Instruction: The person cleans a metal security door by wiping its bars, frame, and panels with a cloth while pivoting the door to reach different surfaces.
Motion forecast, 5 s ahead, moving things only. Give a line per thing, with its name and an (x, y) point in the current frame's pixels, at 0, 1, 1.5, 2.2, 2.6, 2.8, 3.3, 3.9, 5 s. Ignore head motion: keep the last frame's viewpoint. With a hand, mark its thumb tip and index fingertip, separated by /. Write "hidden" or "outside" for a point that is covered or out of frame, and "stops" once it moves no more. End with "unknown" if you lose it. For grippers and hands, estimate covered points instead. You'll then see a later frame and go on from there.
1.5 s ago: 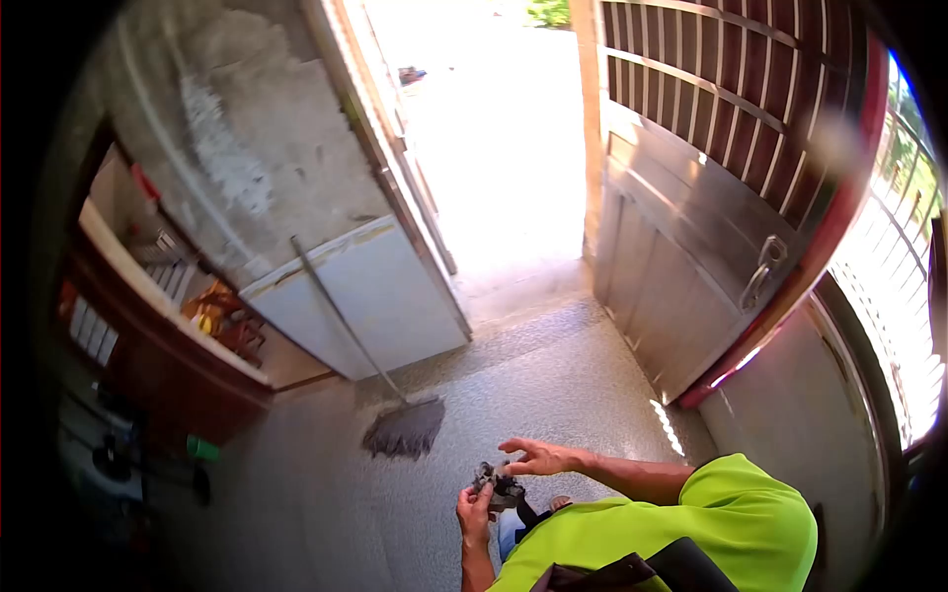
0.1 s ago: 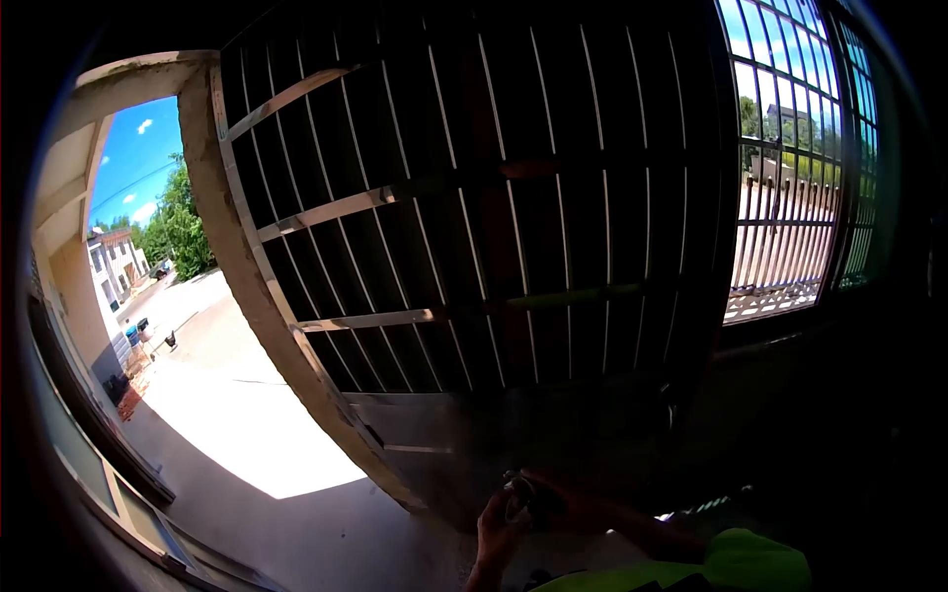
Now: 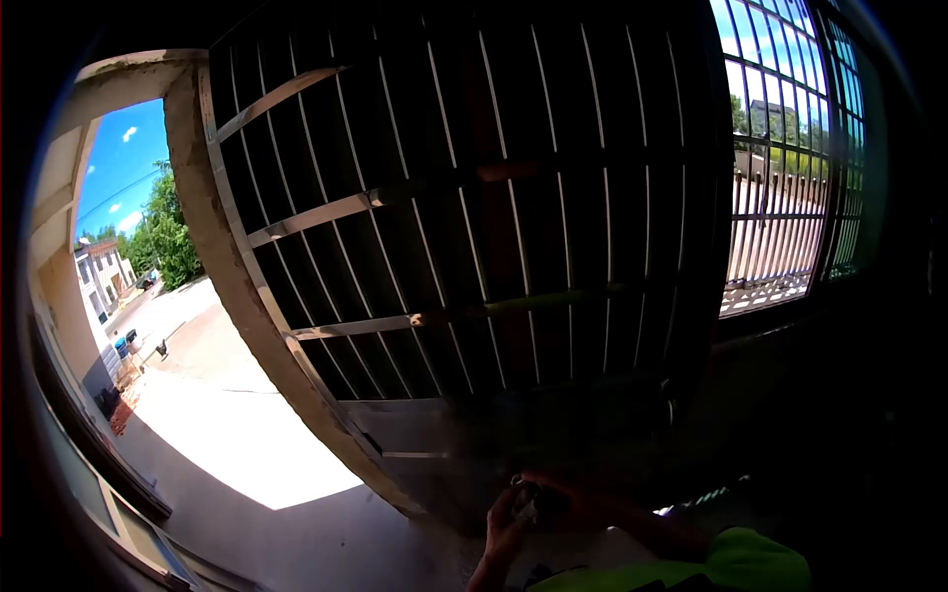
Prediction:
gray cleaning cloth: (529, 502) (525, 183) (524, 235) (365, 397) (215, 223) (251, 218) (384, 181) (280, 318) (397, 411)
left hand: (532, 504)/(526, 482) (451, 517)/(453, 509) (461, 492)/(460, 477) (370, 409)/(357, 383) (240, 229)/(213, 213) (276, 221)/(251, 210) (430, 202)/(418, 165) (306, 327)/(285, 308) (416, 407)/(390, 401)
right hand: (537, 516)/(528, 471) (548, 187)/(518, 144) (532, 250)/(531, 205) (713, 111)/(754, 98) (702, 85)/(696, 81) (702, 82)/(698, 82) (705, 88)/(708, 100) (723, 100)/(720, 86) (742, 95)/(737, 82)

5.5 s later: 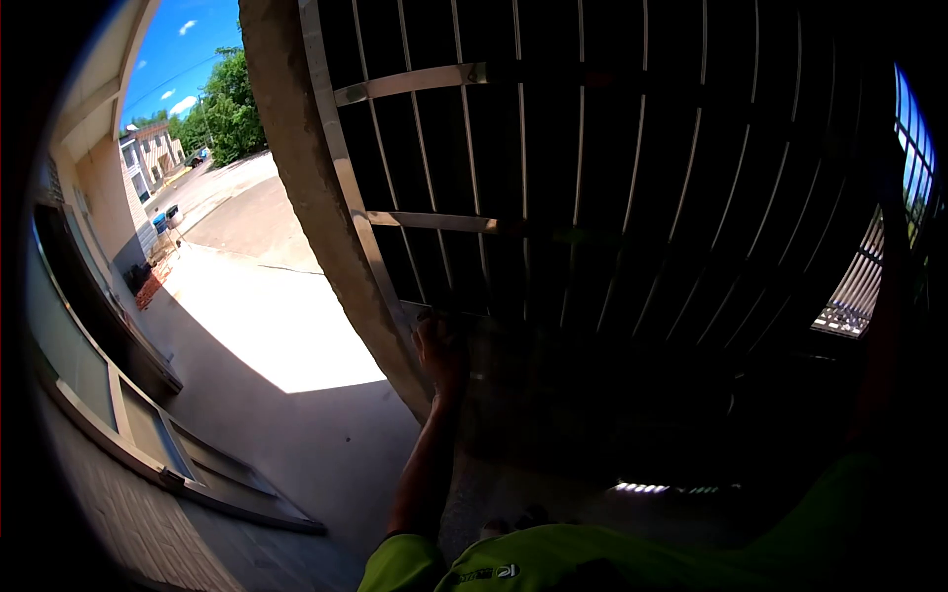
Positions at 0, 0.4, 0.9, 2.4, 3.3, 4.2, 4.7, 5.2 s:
gray cleaning cloth: (436, 323) (448, 245) (362, 253) (768, 268) (346, 210) (724, 250) (802, 289) (497, 212)
barred metal security door: (585, 234) (577, 236) (591, 240) (670, 245) (556, 237) (661, 239) (648, 235) (610, 233)
left hand: (455, 327)/(439, 311) (467, 265)/(457, 236) (383, 253)/(372, 250) (772, 299)/(788, 282) (354, 215)/(341, 205) (747, 255)/(740, 222) (803, 311)/(819, 280) (519, 227)/(504, 195)
right hand: (882, 123)/(879, 112) (875, 129)/(874, 119) (873, 126)/(869, 116) (882, 109)/(873, 118) (870, 131)/(876, 113) (845, 94)/(846, 104) (843, 96)/(843, 101) (843, 107)/(841, 104)

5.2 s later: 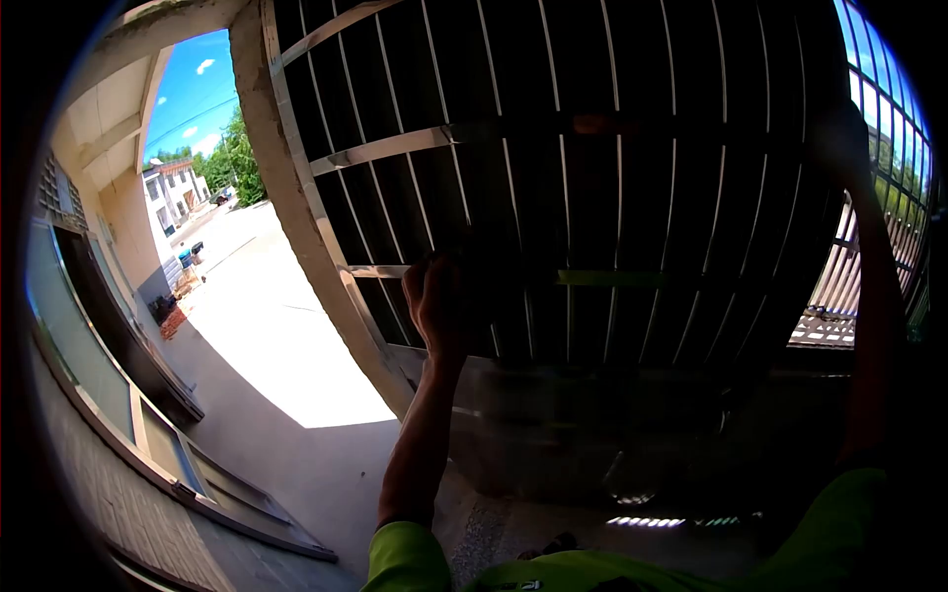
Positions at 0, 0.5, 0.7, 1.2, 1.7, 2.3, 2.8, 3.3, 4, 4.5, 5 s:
gray cleaning cloth: (444, 266) (352, 169) (392, 180) (455, 284) (468, 434) (471, 399) (618, 415) (384, 361) (562, 377) (516, 382) (476, 384)
barred metal security door: (566, 277) (562, 277) (565, 275) (576, 274) (593, 271) (571, 258) (561, 260) (561, 269) (587, 268) (572, 267) (558, 267)
left hand: (468, 278)/(448, 251) (368, 173)/(342, 154) (421, 189)/(394, 164) (488, 301)/(480, 277) (452, 417)/(451, 418) (480, 392)/(464, 395) (624, 425)/(614, 407) (398, 358)/(385, 348) (602, 379)/(577, 361) unknown
right hand: (819, 98)/(818, 95) (834, 105)/(833, 98) (837, 102)/(833, 93) (814, 96)/(815, 94) (816, 103)/(817, 96) (834, 107)/(836, 85) (821, 102)/(823, 80) (808, 108)/(813, 79) (815, 84)/(818, 98) unknown

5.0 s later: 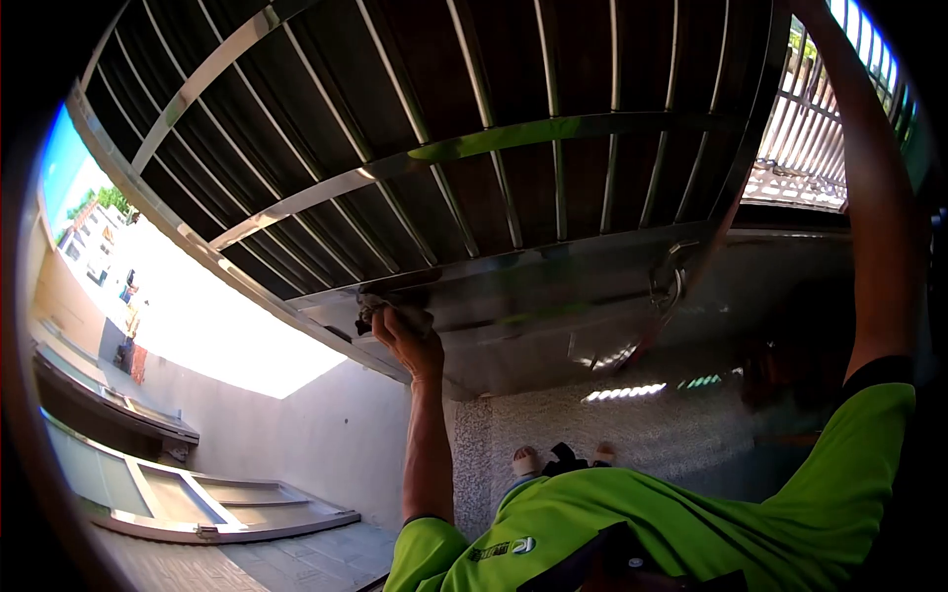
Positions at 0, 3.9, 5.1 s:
gray cleaning cloth: (385, 314) (697, 328) (618, 283)
barred metal security door: (430, 152) (691, 127) (712, 133)
left hand: (403, 318)/(373, 303) (691, 340)/(702, 317) (627, 312)/(634, 297)

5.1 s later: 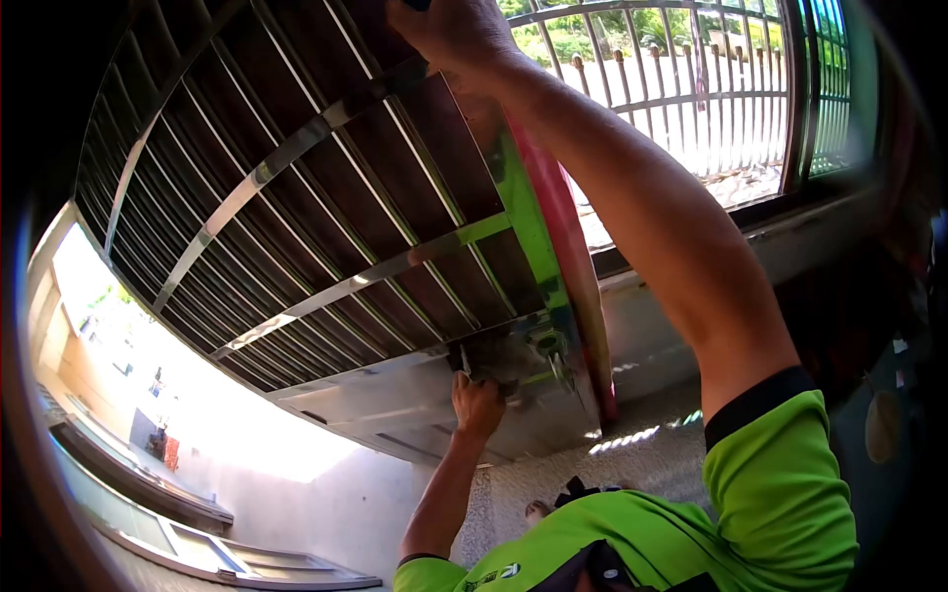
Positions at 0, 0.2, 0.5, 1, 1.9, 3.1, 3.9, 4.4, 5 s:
gray cleaning cloth: (477, 364) (399, 391) (282, 343) (437, 225) (276, 168) (106, 281) (62, 218) (77, 139) (112, 135)
barred metal security door: (338, 290) (329, 293) (330, 294) (331, 289) (310, 300) (314, 310) (308, 328) (320, 321) (298, 315)
left hand: (493, 387)/(493, 373) (406, 381)/(405, 380) (271, 343)/(258, 328) (476, 228)/(466, 177) (326, 162)/(295, 124) (111, 278)/(97, 280) (67, 168)/(60, 174) (90, 109)/(83, 108) (140, 105)/(123, 86)
right hand: outside (396, 1)/outside (394, 1)/outside (388, 12)/outside (392, 9)/outside (426, 2)/outside outside/(474, 2) outside (418, 6)/outside

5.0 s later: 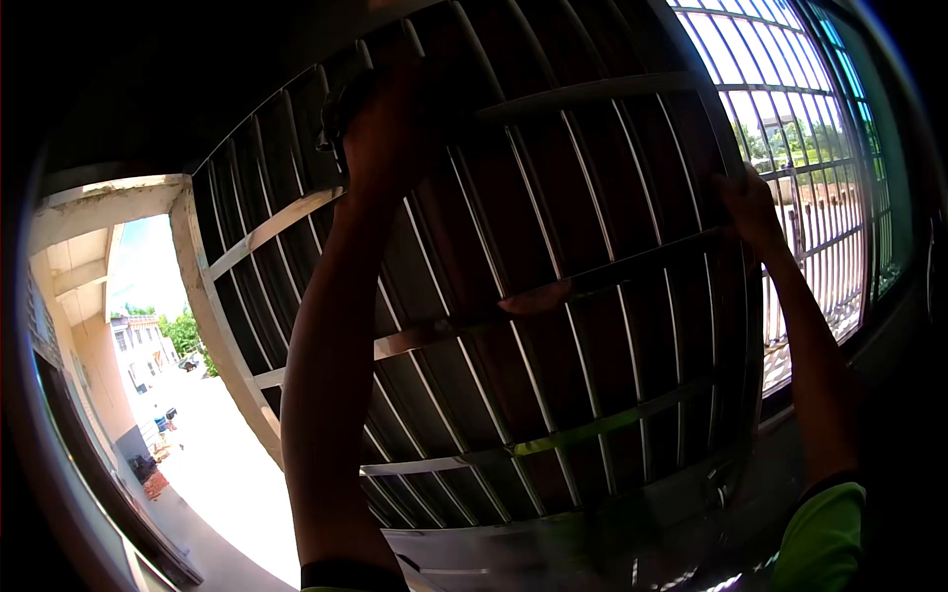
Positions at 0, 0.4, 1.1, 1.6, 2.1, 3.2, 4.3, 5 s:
gray cleaning cloth: (370, 111) (596, 417) (794, 341) (738, 326) (745, 428) (751, 415) (707, 509) (736, 477)
barred metal security door: (501, 451) (575, 434) (577, 443) (587, 434) (604, 429) (583, 432) (576, 441) (602, 439)
left hand: (434, 106)/(430, 62) (614, 420)/(607, 378) (660, 394)/(615, 360) (657, 379)/(625, 349) (659, 400)/(640, 364) (651, 423)/(643, 385) (652, 437)/(652, 397) (664, 432)/(668, 394)
right hand: (714, 175)/(722, 171) (742, 238)/(764, 192) (801, 345)/(802, 314) (753, 344)/(759, 308) (756, 438)/(763, 407) (753, 427)/(766, 403) (717, 523)/(723, 503) (742, 490)/(745, 474)

